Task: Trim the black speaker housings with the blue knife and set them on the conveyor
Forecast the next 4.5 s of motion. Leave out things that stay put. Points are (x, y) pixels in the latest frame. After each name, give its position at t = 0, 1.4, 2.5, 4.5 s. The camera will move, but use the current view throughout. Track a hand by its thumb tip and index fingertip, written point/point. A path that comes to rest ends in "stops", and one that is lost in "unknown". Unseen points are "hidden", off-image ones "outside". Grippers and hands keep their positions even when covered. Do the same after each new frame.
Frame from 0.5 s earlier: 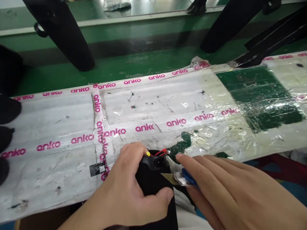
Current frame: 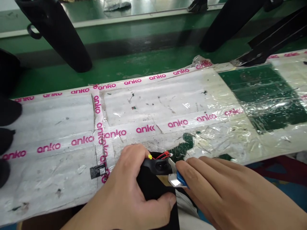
black speaker housing: (156, 187) (127, 211) (166, 229) (172, 226)
blue utility knife: (179, 180) (185, 193) (195, 210) outside
left hand: (158, 188)/(147, 174) (116, 195)/(111, 164) outside/(172, 184) (188, 215)/(177, 177)
right hand: (201, 183)/(176, 172) (179, 201)/(162, 187) (208, 203)/(190, 191) (247, 221)/(222, 208)

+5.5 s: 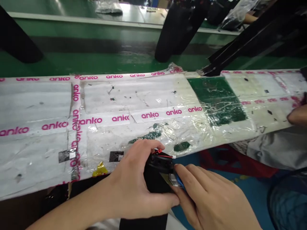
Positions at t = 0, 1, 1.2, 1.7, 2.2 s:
black speaker housing: (153, 187) (154, 185) (155, 186) (156, 190) (139, 189)
blue utility knife: (177, 181) (175, 181) (173, 178) (174, 175) (196, 189)
left hand: (171, 197)/(163, 152) (160, 192)/(158, 171) (158, 189)/(158, 168) (167, 186)/(163, 171) (145, 188)/(139, 158)
right hand: (179, 180)/(173, 171) (192, 182)/(177, 172) (194, 189)/(184, 186) (195, 187)/(188, 189) (199, 189)/(192, 183)

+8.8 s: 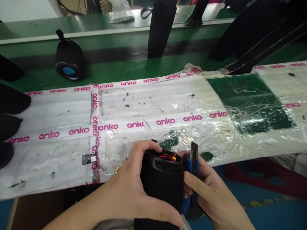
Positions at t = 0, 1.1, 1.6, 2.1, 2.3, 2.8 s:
black speaker housing: (162, 188) (153, 183) (152, 181) (154, 180) (155, 179) (147, 180)
blue utility knife: (190, 176) hidden hidden hidden (171, 170) (173, 172)
left hand: (177, 227)/(155, 150) (159, 188)/(152, 166) (157, 189)/(154, 167) (155, 183)/(154, 163) (157, 178)/(154, 160) (151, 179)/(146, 155)

